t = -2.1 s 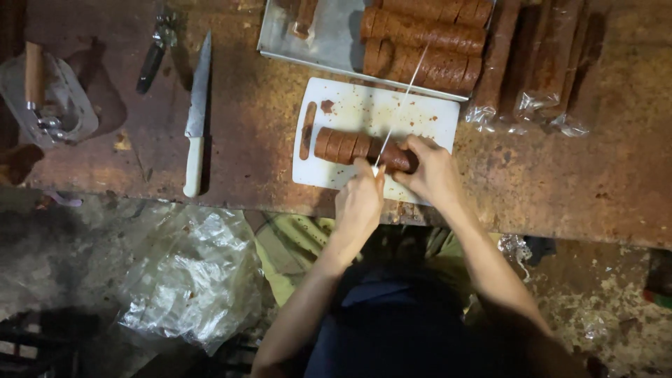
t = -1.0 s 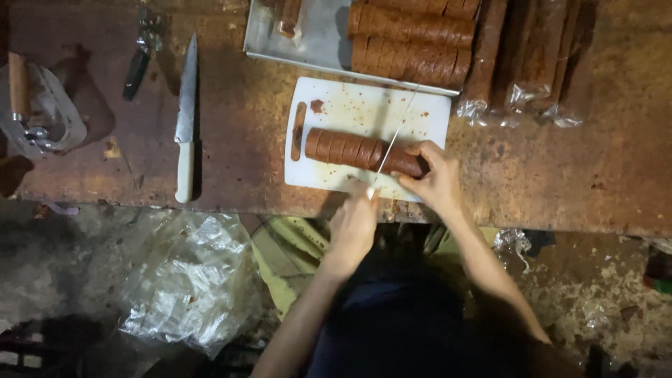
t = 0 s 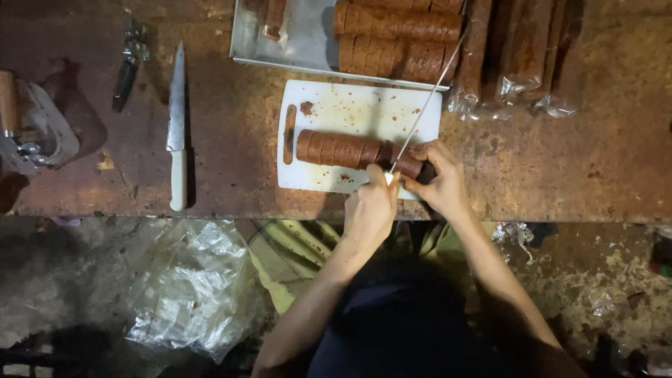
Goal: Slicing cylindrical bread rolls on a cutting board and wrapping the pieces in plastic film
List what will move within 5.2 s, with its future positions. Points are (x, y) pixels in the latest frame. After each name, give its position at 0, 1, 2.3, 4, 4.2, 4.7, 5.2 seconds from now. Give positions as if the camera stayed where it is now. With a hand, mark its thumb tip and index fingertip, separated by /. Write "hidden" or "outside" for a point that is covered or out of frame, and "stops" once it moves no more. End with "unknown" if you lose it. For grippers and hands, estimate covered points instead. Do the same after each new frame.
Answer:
white-handled slicing knife: (407, 141) (401, 177) (303, 162) (255, 148) stops
brown bread roll: (362, 153) (363, 151) (364, 152) outside outside outside outside
brown bread roll: hidden hidden hidden outside outside outside (331, 145)
clear plastic film wrapper: hidden hidden hidden outside outside outside (330, 143)
left hand: (398, 180)/(381, 184) (388, 215)/(371, 212) (325, 206)/(305, 200) outside unknown
right hand: (399, 177)/(413, 159) (411, 185)/(422, 159) (413, 187)/(428, 154) outside outside outside (354, 106)/(315, 84)

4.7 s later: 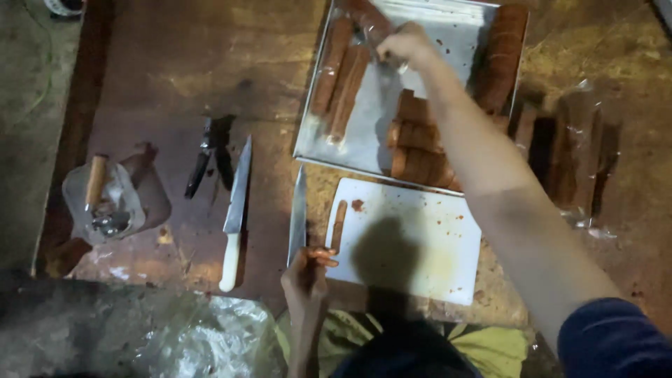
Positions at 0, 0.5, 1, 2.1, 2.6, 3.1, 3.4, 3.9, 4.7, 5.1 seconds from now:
white-handled slicing knife: (297, 242) (297, 242) (297, 242) (297, 242) (297, 242) (297, 242) (299, 242) (359, 250) (349, 311) (387, 230)
brown bread roll: (370, 23) (392, 294) (400, 304) (426, 284) (406, 295) (404, 302) (406, 297) (411, 283) (411, 282) (411, 274)
clear plastic film wrapper: (372, 28) (392, 292) (400, 302) (347, 326) outside hidden hidden hidden hidden hidden
left hand: (321, 257)/(329, 254) (394, 285)/(385, 256) (397, 280)/(387, 280) (303, 313)/(296, 303) outside (221, 342)/(209, 355) (311, 290)/(291, 276) (355, 309)/(348, 300) (352, 364)/(331, 355) (389, 279)/(374, 281)
right hand: (378, 59)/(384, 51) (409, 243)/(376, 225) (411, 241)/(408, 232) (425, 251)/(421, 245) (387, 294)/(384, 245) (397, 299)/(385, 265) (394, 297)/(386, 263) (382, 283)/(387, 263) (391, 285)/(392, 263) (393, 277)/(398, 256)

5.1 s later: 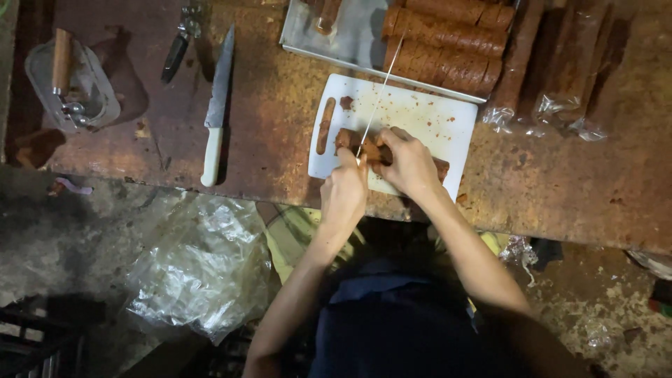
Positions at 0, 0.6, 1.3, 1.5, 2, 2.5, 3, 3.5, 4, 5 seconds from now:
white-handled slicing knife: (371, 121) (352, 204) (390, 156) (370, 206) (439, 127) (398, 193) (454, 153) (435, 165) (430, 193) (426, 208)
left hand: (368, 161)/(353, 167) (341, 244)/(324, 247) (362, 208)/(352, 212) (345, 258)/(339, 258) (391, 173)/(374, 178) (361, 239)/(342, 242) (392, 193)/(375, 196) (379, 213)/(363, 215) (375, 228)/(359, 231) (364, 254)/(346, 255)
right hand: (374, 169)/(380, 145) (383, 173)/(386, 145) (388, 170)/(393, 151) (389, 171)/(395, 148) (398, 175)/(406, 150) (398, 171)/(407, 148) (410, 182)/(418, 153) (409, 178)/(419, 155) (417, 187)/(422, 158) (419, 179)/(433, 162)

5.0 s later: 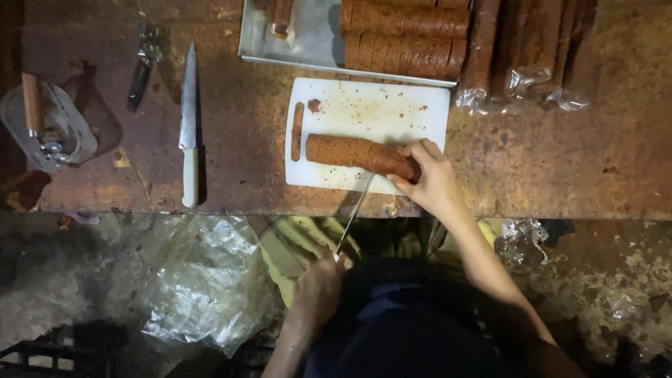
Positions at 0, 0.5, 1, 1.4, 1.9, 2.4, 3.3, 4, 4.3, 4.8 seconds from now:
white-handled slicing knife: (352, 218) (394, 151) (409, 138) (374, 199) (388, 177) (426, 151) (376, 218) (264, 152) (264, 141) (264, 141)
brown bread roll: (364, 155) (368, 151) (367, 152) (366, 153) (368, 152) (369, 144) (368, 146) (360, 146) (359, 143) (363, 139)
left hand: (345, 257)/(329, 259) (387, 190)/(371, 196) (401, 176)/(384, 182) (364, 243)/(353, 249) (375, 215)/(363, 219) (412, 188)/(394, 190) (360, 254)/(351, 263) (316, 177)/(265, 163) (356, 165)/(340, 104) (397, 162)/(397, 138)
right hand: (390, 175)/(401, 155) (406, 184)/(414, 155) (406, 181)/(416, 161) (406, 179)/(414, 159) (407, 187)/(417, 162) (415, 184)/(422, 162) (434, 173)/(442, 155) (413, 158)/(405, 126) (412, 157)/(402, 130) (421, 153)/(405, 111)

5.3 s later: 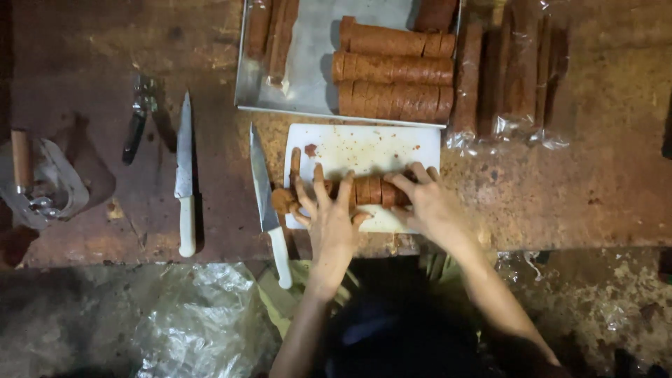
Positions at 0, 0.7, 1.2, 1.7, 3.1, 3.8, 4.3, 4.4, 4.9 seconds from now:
brown bread roll: (355, 191) (361, 182) (369, 174) outside outside stops
brown bread roll: (280, 40) (280, 40) (280, 40) (280, 40) (286, 22) (340, 186) (350, 177) (355, 184) (354, 191)
clear plastic film wrapper: (280, 46) (280, 46) (280, 46) (280, 46) (275, 26) (316, 219) (191, 261) (162, 304) (171, 336)
left hand: (366, 215)/(351, 169) (315, 207)/(310, 167) (342, 198)/(344, 163) outside (269, 202)/(276, 202) (302, 218)/(312, 204) (170, 344)/(164, 338) (181, 364)/(173, 359) (206, 335)/(211, 349)
right hand: (392, 211)/(389, 186) (396, 205)/(387, 175) (394, 200)/(386, 163) (407, 11)/outside (254, 27)/(278, 18) (324, 206)/(338, 169) (344, 212)/(329, 181) (351, 215)/(335, 181) (335, 221)/(321, 181)

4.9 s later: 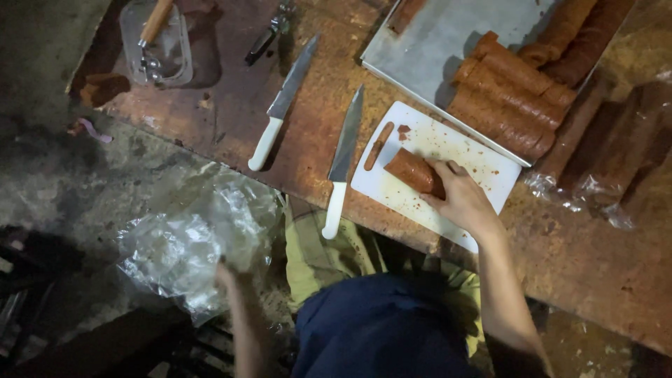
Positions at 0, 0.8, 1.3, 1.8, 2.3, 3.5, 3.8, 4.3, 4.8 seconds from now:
white-handled slicing knife: (342, 164) (348, 161) (424, 139) (375, 202) (399, 172) (408, 180) (448, 157) (389, 220) (442, 175)
brown bread roll: (430, 183) (441, 178) (445, 177) (442, 179) (445, 178) stops
left hand: (225, 250)/(220, 265) (350, 211)/(335, 190) (412, 171)/(397, 175) (358, 237)/(346, 230) (395, 204)/(376, 205) (399, 216)/(381, 215) (438, 188)/(419, 188) (379, 252)/(361, 252) (427, 208)/(412, 204)
right hand: (421, 195)/(424, 156) (412, 183)/(420, 158) (413, 185)/(425, 162) (414, 181)/(426, 162) (424, 193)/(434, 170) (437, 199)/(445, 175) (435, 201)/(447, 177) (436, 194)/(452, 174) (446, 205)/(460, 183)

